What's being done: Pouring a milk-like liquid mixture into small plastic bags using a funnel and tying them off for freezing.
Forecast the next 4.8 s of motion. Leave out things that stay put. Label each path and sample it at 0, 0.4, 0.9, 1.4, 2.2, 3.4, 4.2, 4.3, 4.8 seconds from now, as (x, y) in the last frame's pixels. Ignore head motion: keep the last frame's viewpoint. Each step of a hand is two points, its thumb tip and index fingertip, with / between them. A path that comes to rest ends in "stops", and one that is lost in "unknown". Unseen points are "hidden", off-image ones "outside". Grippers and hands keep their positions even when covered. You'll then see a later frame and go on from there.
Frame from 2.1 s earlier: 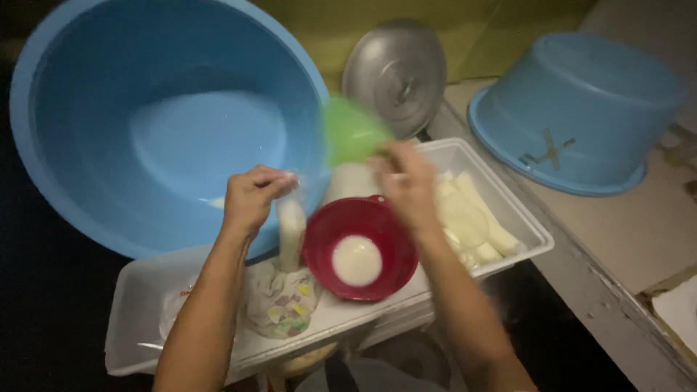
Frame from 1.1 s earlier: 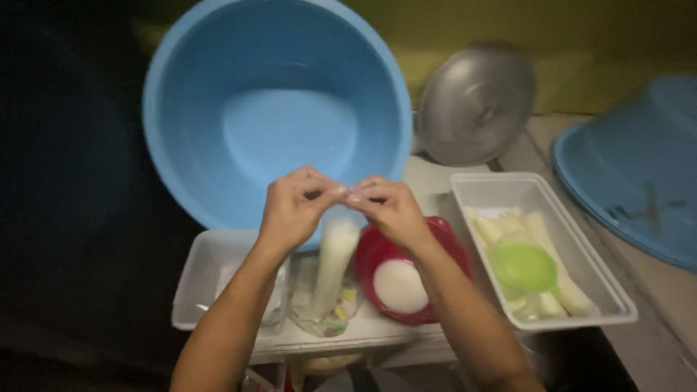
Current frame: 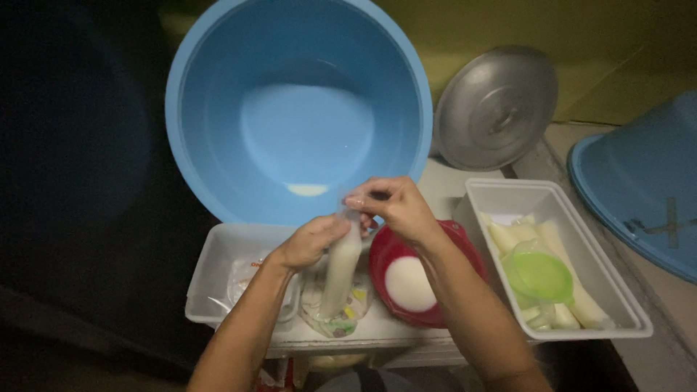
slim plastic bag of milky liquid: (342, 268) (344, 268) (361, 281) (369, 284) (365, 288) (351, 276) (343, 272) (343, 271) (327, 285)
left hand: (346, 223)/(365, 228) (358, 235)/(371, 237) (402, 237)/(392, 249) (421, 242)/(432, 243) (420, 247)/(414, 251) (382, 235)/(381, 239) (357, 240)/(356, 235) (355, 232)/(355, 229) (354, 232)/(361, 233)
right hand: (351, 199)/(347, 202) (369, 197)/(368, 196) (454, 228)/(453, 208) (407, 258)/(425, 222) (431, 254)/(422, 244) (402, 247)/(393, 230) (388, 262)/(385, 271) (385, 268)/(381, 274) (346, 269)/(336, 270)

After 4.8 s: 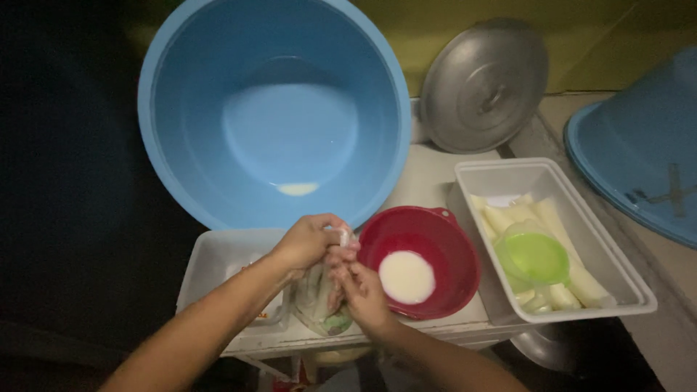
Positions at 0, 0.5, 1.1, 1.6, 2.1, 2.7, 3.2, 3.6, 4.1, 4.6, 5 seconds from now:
slim plastic bag of milky liquid: (320, 287) (330, 285) (333, 291) (334, 279) (343, 271) (351, 277) (346, 275) (345, 278) (349, 280) (350, 275) (356, 277)
left hand: (343, 232)/(350, 232) (339, 252)/(335, 251) (334, 266)/(341, 263) (323, 240)/(326, 239) (329, 223)/(334, 216) (335, 220)/(336, 215) (329, 222)/(335, 217) (332, 225)/(332, 226) (334, 237)/(336, 233) (352, 236)/(349, 229) (358, 237)/(354, 230)
right hand: (339, 269)/(329, 271) (356, 223)/(345, 215) (333, 252)/(320, 249) (342, 240)/(342, 240) (337, 211)/(334, 208) (343, 230)/(347, 219) (334, 226)/(342, 221) (336, 229)/(345, 227) (344, 238)/(350, 233) (360, 232)/(362, 229) (367, 227)/(366, 229)

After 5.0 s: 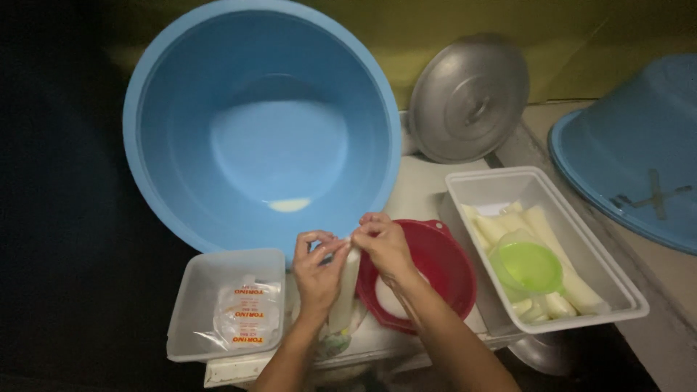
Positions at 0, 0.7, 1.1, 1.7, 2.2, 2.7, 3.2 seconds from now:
slim plastic bag of milky liquid: (346, 287) (342, 283) (344, 280) (339, 281) (342, 279) (407, 254) (546, 219)
left hand: (347, 248)/(343, 241) (325, 233)/(335, 226) (337, 240)/(345, 240) (335, 236)/(328, 242) (336, 246)/(330, 234) (375, 299)/(383, 261) (530, 204)/(551, 203)
right hand: (356, 237)/(355, 239) (339, 240)/(347, 234) (349, 227)/(350, 226) (337, 223)/(343, 224) (359, 199)/(359, 203) (488, 185)/(491, 192) (664, 268)/(677, 273)

